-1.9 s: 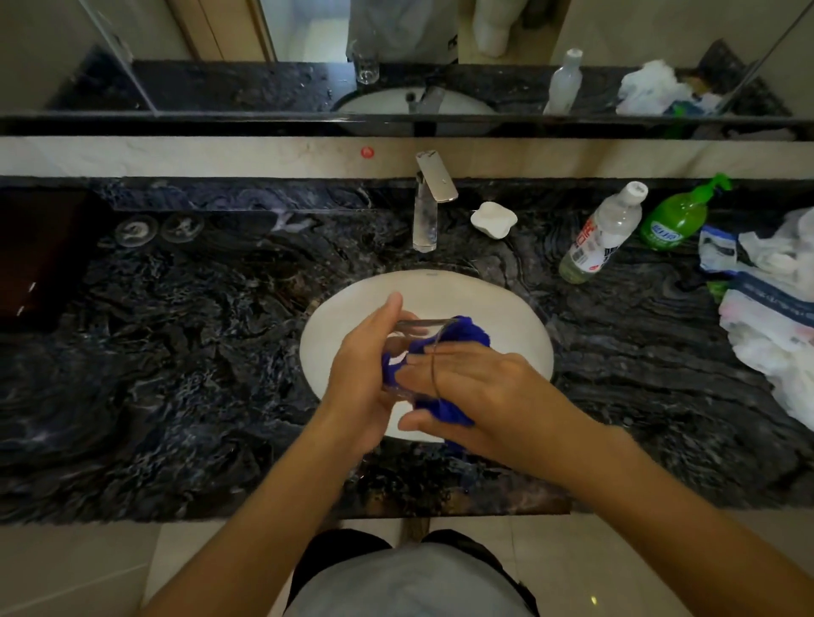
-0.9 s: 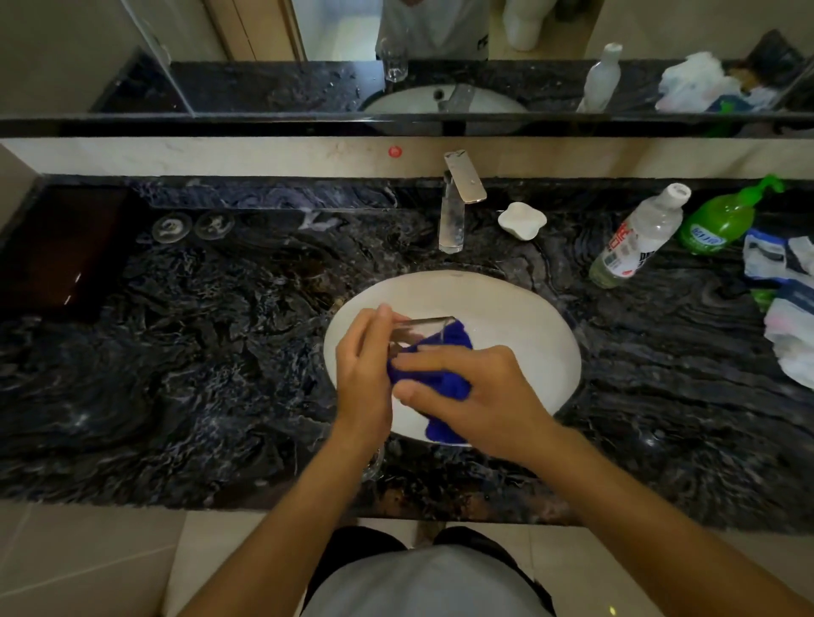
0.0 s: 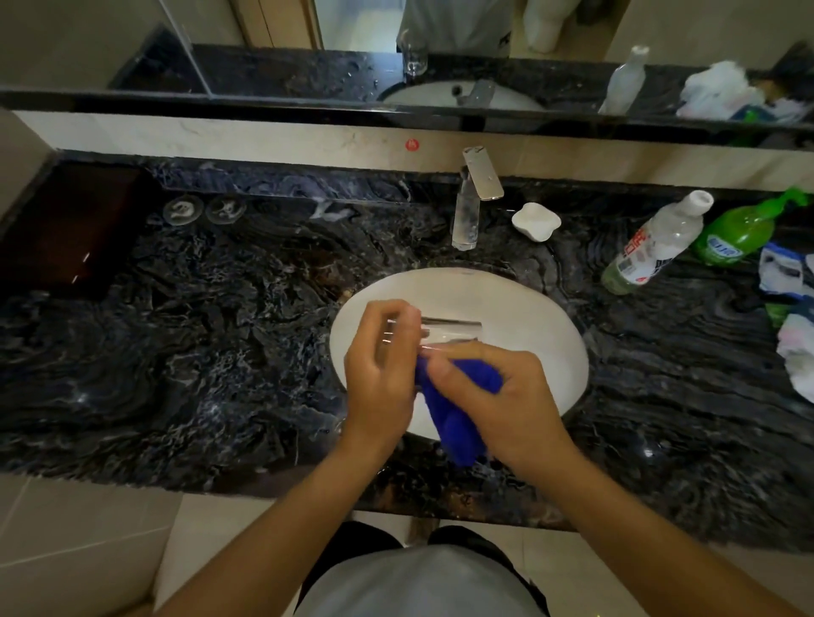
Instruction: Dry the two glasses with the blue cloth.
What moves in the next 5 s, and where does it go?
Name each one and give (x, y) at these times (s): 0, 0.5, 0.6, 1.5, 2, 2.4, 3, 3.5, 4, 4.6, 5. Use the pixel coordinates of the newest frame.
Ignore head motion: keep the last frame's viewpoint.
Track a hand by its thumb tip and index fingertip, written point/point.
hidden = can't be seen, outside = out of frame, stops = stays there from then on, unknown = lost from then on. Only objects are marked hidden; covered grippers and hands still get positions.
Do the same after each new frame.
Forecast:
clear drinking glass: (432, 343) (429, 348) (426, 345) (405, 365) (386, 323) (430, 315) (414, 301) (407, 314) (404, 314) (401, 314) (424, 320)
blue cloth: (454, 407) (456, 411) (454, 407) (457, 403) (504, 313) (473, 310) (433, 322) (443, 317) (402, 302) (433, 348) (453, 362)
left hand: (409, 311)/(422, 324) (412, 327)/(421, 328) (413, 311)/(422, 322) (415, 340)/(411, 329) (338, 278)/(391, 286) (401, 262)/(424, 264) (425, 291)/(423, 274) (424, 295)/(421, 272) (397, 285)/(418, 292) (369, 279)/(388, 270) (454, 299)/(429, 331)
right hand: (437, 363)/(418, 348) (443, 346)/(415, 353) (425, 365)/(412, 357) (430, 323)/(397, 349) (534, 270)/(508, 258) (467, 276)/(475, 241) (459, 261)/(425, 254) (449, 240)/(418, 279) (406, 312)/(423, 254) (447, 279)/(416, 270) (465, 308)/(425, 313)

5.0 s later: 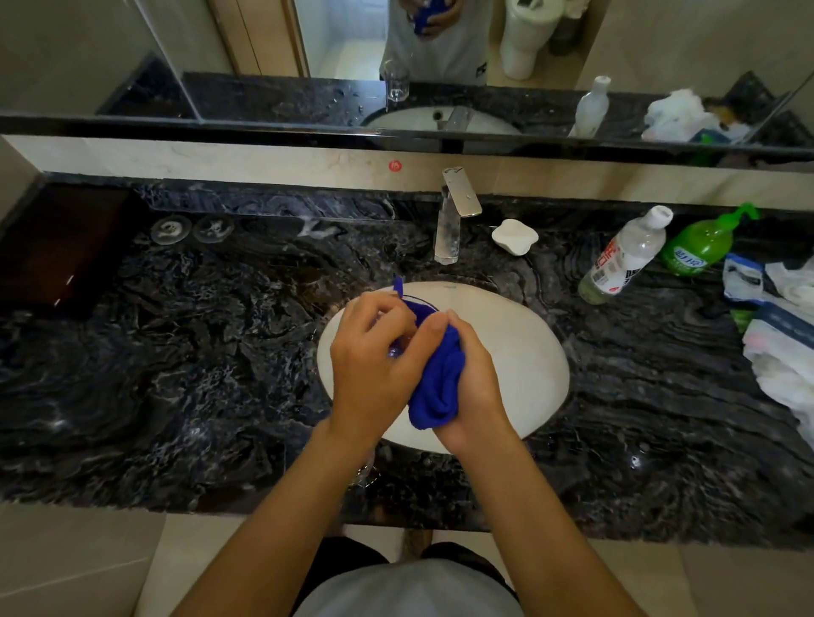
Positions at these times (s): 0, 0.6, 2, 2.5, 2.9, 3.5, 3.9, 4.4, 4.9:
clear drinking glass: (407, 328) (415, 356) (388, 321) (396, 331) (416, 370) (450, 466) (454, 467) (450, 475) (450, 475)
blue cloth: (436, 369) (453, 365) (416, 311) (435, 361) (462, 384) (504, 419) (499, 419) (401, 370) (224, 359)
left hand: (433, 307)/(411, 339) (421, 279)/(402, 323) (363, 273)/(387, 316) (391, 297)/(372, 349) (450, 399)/(411, 398) (478, 487)/(456, 495) (496, 499)/(462, 490) (422, 380)/(405, 353) (201, 373)/(197, 350)
right hand: (445, 317)/(409, 323) (438, 306)/(408, 319) (405, 314)/(413, 281) (431, 304)/(391, 322) (458, 337)/(440, 345) (509, 375)/(497, 391) (502, 374)/(492, 391) (428, 337)/(416, 324) (255, 318)/(254, 310)

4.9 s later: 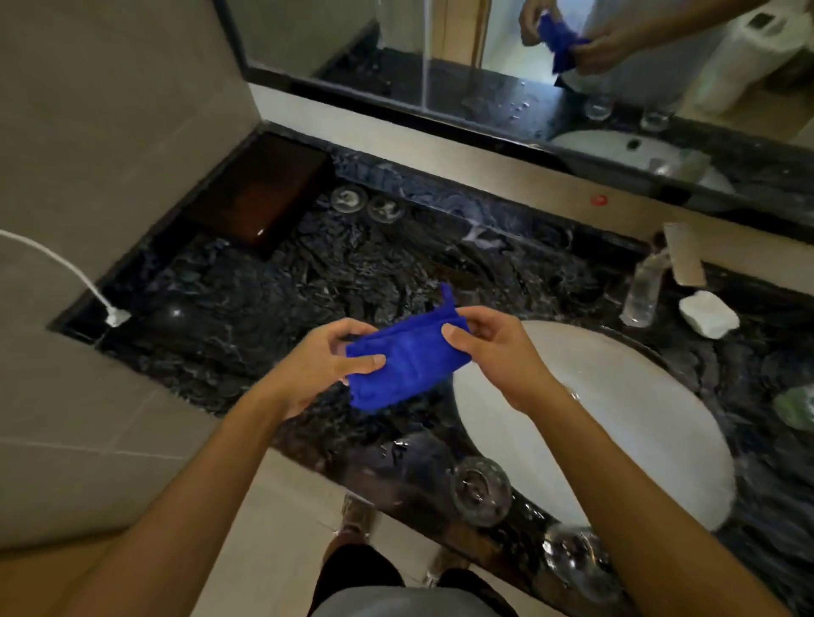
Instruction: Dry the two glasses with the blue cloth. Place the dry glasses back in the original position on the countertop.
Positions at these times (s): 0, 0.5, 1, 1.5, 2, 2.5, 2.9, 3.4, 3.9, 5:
clear drinking glass: (580, 560) (580, 560) (580, 560) (580, 560) (580, 560) (562, 538) (489, 436) (388, 276) (382, 198) (380, 189)
clear drinking glass: (481, 490) (481, 490) (481, 490) (481, 490) (481, 490) (476, 484) (418, 383) (329, 249) (340, 174) (349, 177)
blue cloth: (404, 359) (256, 310) (255, 319) (243, 315) stops
left hand: (388, 368)/(382, 341) (226, 306)/(228, 285) (226, 300)/(217, 280) (374, 418)/(351, 333) (498, 545)/(513, 453) (480, 510)/(497, 461) (421, 412)/(431, 365) (328, 266)/(338, 226) (333, 195)/(348, 164) (345, 190)/(358, 159)
right hand: (446, 330)/(443, 320) (278, 293)/(283, 290) (278, 302)/(294, 294) (414, 376)/(451, 325) (542, 576)/(603, 508) (555, 571)/(570, 513) (472, 454)/(490, 400) (368, 282)/(385, 249) (368, 199)/(382, 171) (360, 188)/(381, 165)

